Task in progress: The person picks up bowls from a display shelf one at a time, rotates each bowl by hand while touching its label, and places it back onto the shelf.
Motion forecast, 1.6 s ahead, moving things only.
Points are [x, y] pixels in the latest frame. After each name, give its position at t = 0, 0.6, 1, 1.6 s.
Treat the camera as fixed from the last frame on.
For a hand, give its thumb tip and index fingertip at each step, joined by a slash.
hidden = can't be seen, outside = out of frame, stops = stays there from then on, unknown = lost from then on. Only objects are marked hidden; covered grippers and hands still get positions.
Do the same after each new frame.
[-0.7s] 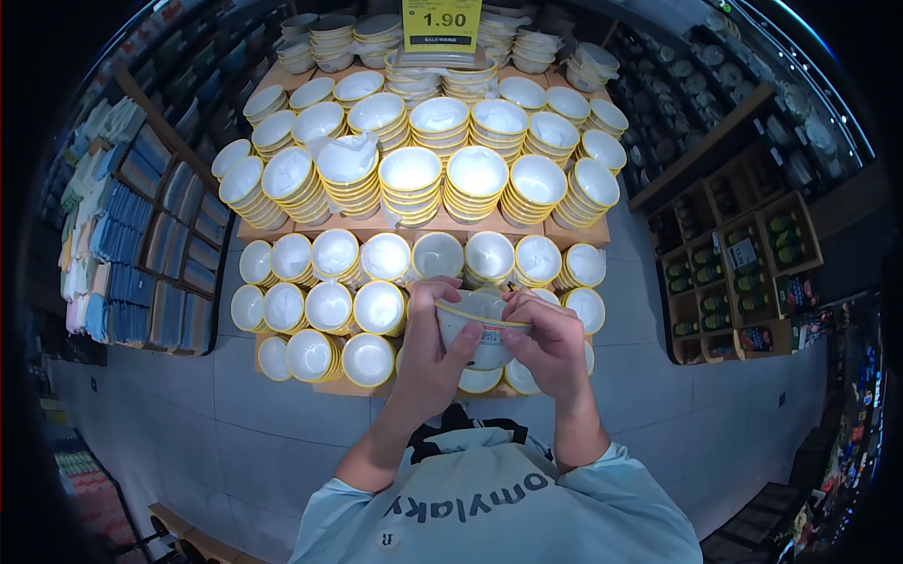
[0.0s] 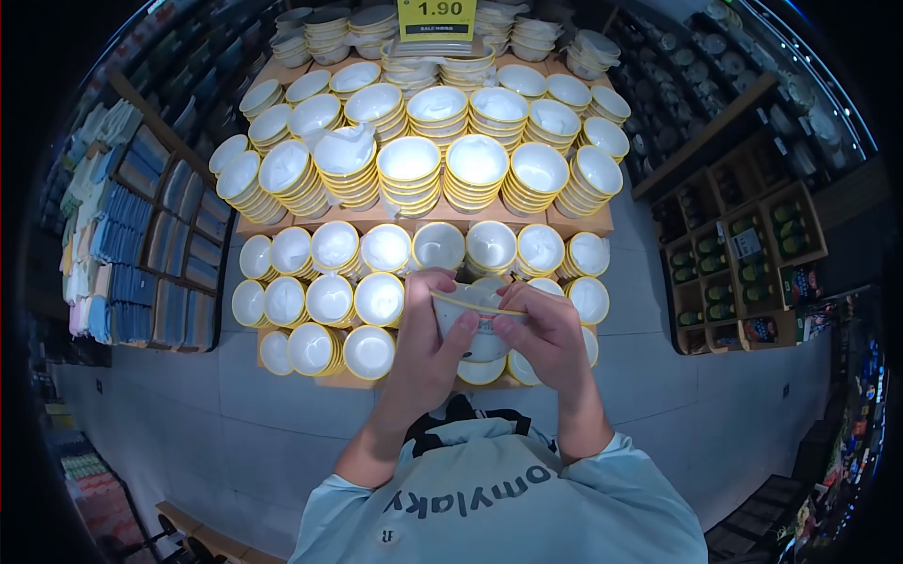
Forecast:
right hand: [490, 325]/[506, 321] [503, 318]/[508, 326] [506, 320]/[508, 328] [514, 325]/[499, 319]

